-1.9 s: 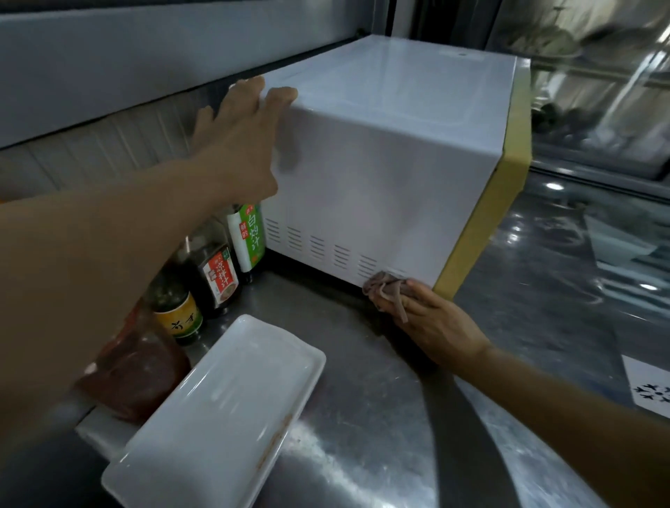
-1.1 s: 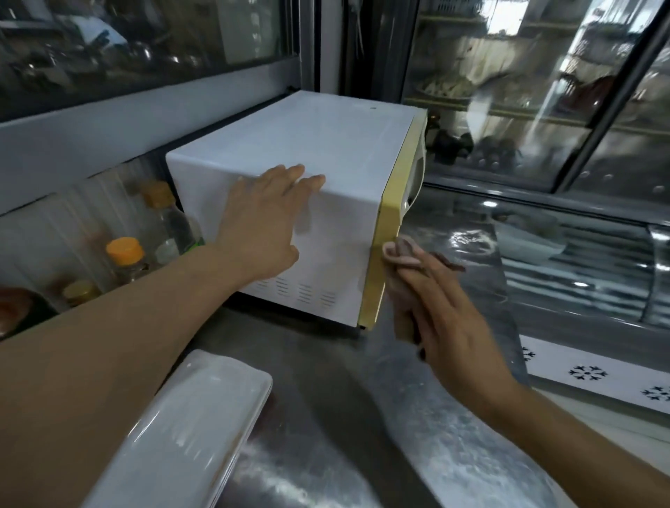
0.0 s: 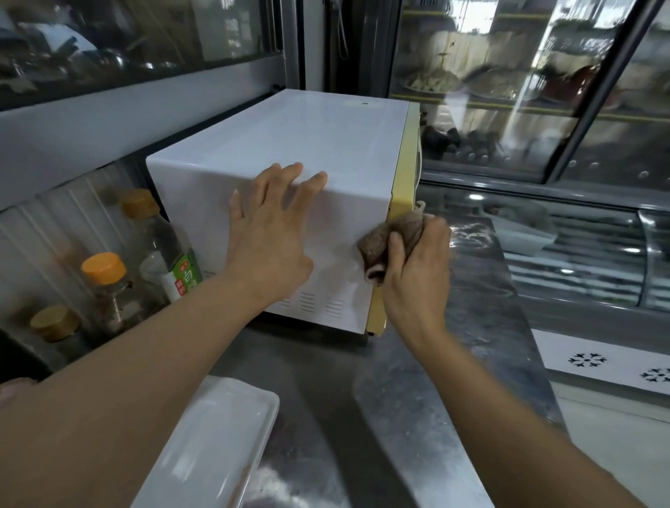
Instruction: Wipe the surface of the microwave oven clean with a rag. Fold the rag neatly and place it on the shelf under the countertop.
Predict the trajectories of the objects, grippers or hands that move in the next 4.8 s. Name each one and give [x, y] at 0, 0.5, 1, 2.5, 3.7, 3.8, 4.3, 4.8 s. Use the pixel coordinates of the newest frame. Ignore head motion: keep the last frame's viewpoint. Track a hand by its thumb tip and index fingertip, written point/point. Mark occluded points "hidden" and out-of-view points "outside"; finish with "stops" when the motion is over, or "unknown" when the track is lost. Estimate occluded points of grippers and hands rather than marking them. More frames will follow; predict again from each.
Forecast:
brown rag: [385, 243] [367, 331] [373, 343] [546, 339] outside outside outside outside
left hand: [298, 257]/[319, 175] [301, 255]/[319, 175] [299, 255]/[319, 174] [457, 393]/[433, 256] outside outside outside [644, 190]/[669, 188]
right hand: [398, 235]/[409, 232] [374, 322]/[383, 316] [377, 336]/[387, 324] [549, 336]/[532, 294] outside outside outside outside

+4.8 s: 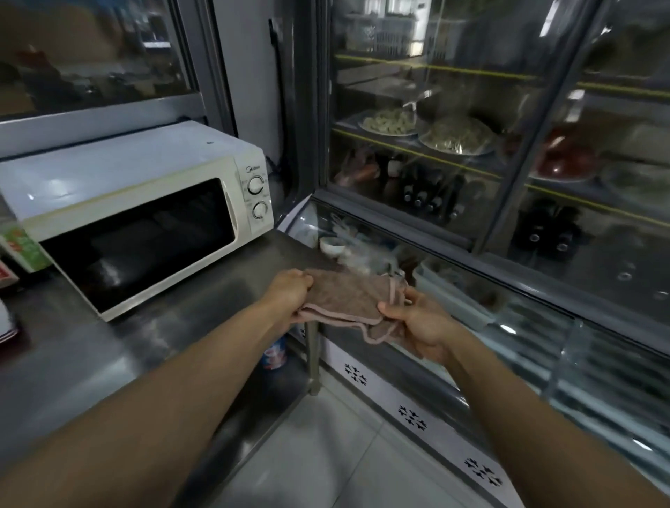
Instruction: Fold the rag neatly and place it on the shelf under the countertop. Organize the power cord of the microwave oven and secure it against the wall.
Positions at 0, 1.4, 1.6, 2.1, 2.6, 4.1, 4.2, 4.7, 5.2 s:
brown rag: [351, 301] [327, 383] [318, 389] [293, 394] [279, 389] [295, 377] stops
left hand: [308, 277]/[316, 281] [316, 405]/[309, 385] [308, 409]/[299, 393] [282, 408]/[278, 397] [272, 409]/[267, 395] [316, 381]/[292, 364] [317, 371]/[292, 351] [318, 287]/[289, 260] [319, 213]/[294, 183]
right hand: [376, 309]/[377, 297] [340, 375]/[339, 361] [330, 378]/[329, 368] [302, 381]/[301, 373] [290, 383]/[288, 370] [339, 363]/[321, 338] [340, 351]/[321, 323] [350, 262]/[332, 235] [352, 191]/[337, 153]

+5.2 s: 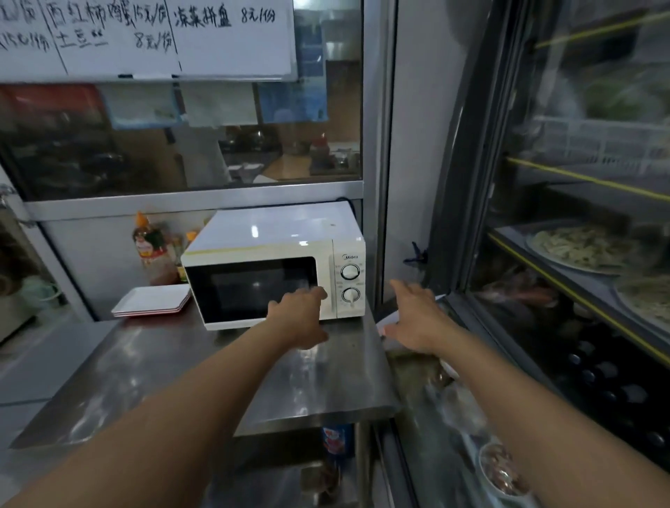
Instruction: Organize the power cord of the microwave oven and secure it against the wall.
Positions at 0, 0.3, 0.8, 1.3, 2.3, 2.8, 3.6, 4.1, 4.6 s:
black microwave power cord: [347, 200] [347, 200] [347, 200] [347, 200] [355, 213] [360, 211] [379, 193] [377, 192] [380, 171]
left hand: [325, 333]/[324, 292] [336, 289]/[337, 255] [333, 234]/[336, 211] [347, 211]/[347, 196] [348, 203]/[349, 194] [346, 201]/[347, 193] [369, 194]/[371, 195] [359, 182]/[360, 184] [366, 171]/[370, 163]
right hand: [380, 325]/[392, 275] [379, 290]/[392, 250] [366, 251]/[381, 226] [378, 233]/[390, 217] [354, 237]/[359, 229] [369, 232]/[369, 234] [382, 195]/[382, 196] [381, 206]/[381, 206] [384, 177]/[385, 178]

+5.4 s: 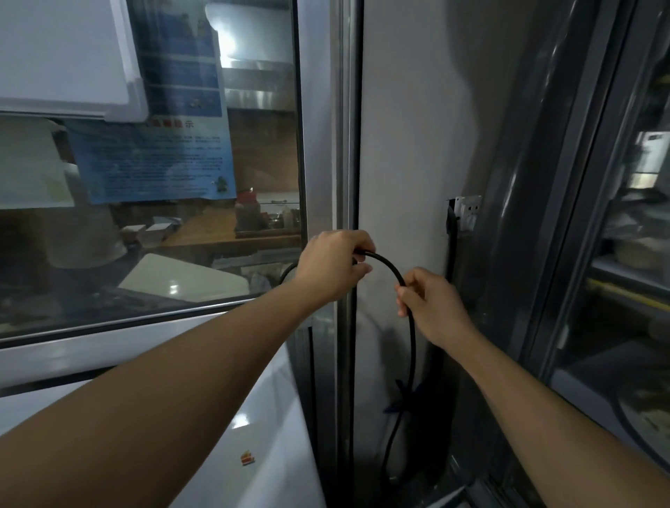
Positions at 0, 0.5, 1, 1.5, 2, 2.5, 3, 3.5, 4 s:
black microwave power cord: [398, 274] [408, 251] [462, 216] [530, 149] [522, 93] [511, 102] [503, 122] [474, 199] [424, 231]
left hand: [367, 262]/[372, 247] [353, 208]/[353, 211] [429, 190]/[432, 192] [441, 182]/[442, 151] [511, 303]/[484, 271] [424, 252]/[396, 217] [406, 231]/[391, 202] [402, 240]/[406, 231] [370, 268]/[370, 265]
right hand: [401, 286]/[401, 297] [434, 308]/[436, 320] [473, 252]/[472, 265] [573, 217]/[582, 231] [586, 134]/[588, 141] [571, 144]/[564, 148] [574, 166]/[563, 164] [497, 205]/[486, 188] [481, 224]/[471, 229]

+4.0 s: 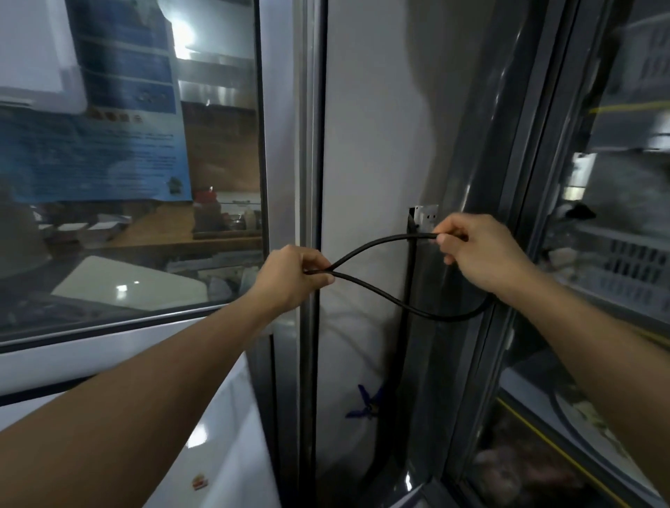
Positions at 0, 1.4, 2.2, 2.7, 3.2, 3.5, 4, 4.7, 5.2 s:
black microwave power cord: [385, 240] [303, 307] [288, 315] [288, 313] [278, 325] [273, 318] [263, 322] [265, 340] [265, 342]
left hand: [333, 275]/[333, 273] [289, 303]/[294, 296] [259, 317]/[268, 309] [245, 319]/[251, 314] [245, 319]/[250, 316] [228, 328]/[229, 320] [211, 335]/[221, 318] [209, 345]/[211, 338] [204, 340]/[205, 333]
right hand: [438, 234]/[429, 239] [309, 314]/[307, 313] [304, 319]/[305, 322] [284, 344]/[304, 329] [281, 334]/[290, 343] [282, 327]/[290, 341] [270, 339]/[279, 351] [277, 372]/[281, 384] [263, 375]/[263, 382]

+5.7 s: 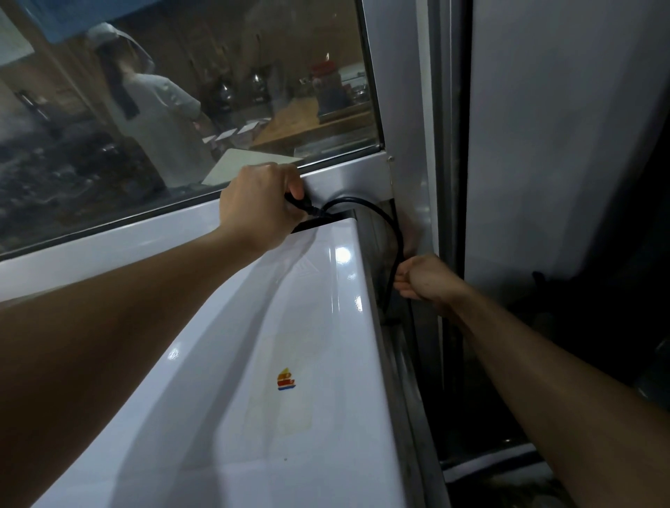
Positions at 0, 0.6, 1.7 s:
black microwave power cord: [387, 219] [388, 221] [377, 209]
left hand: [303, 208]/[301, 195] [303, 211]/[300, 196] [284, 222]/[293, 213]
right hand: [402, 278]/[397, 274] [398, 274]/[411, 239] [384, 257]/[397, 210]

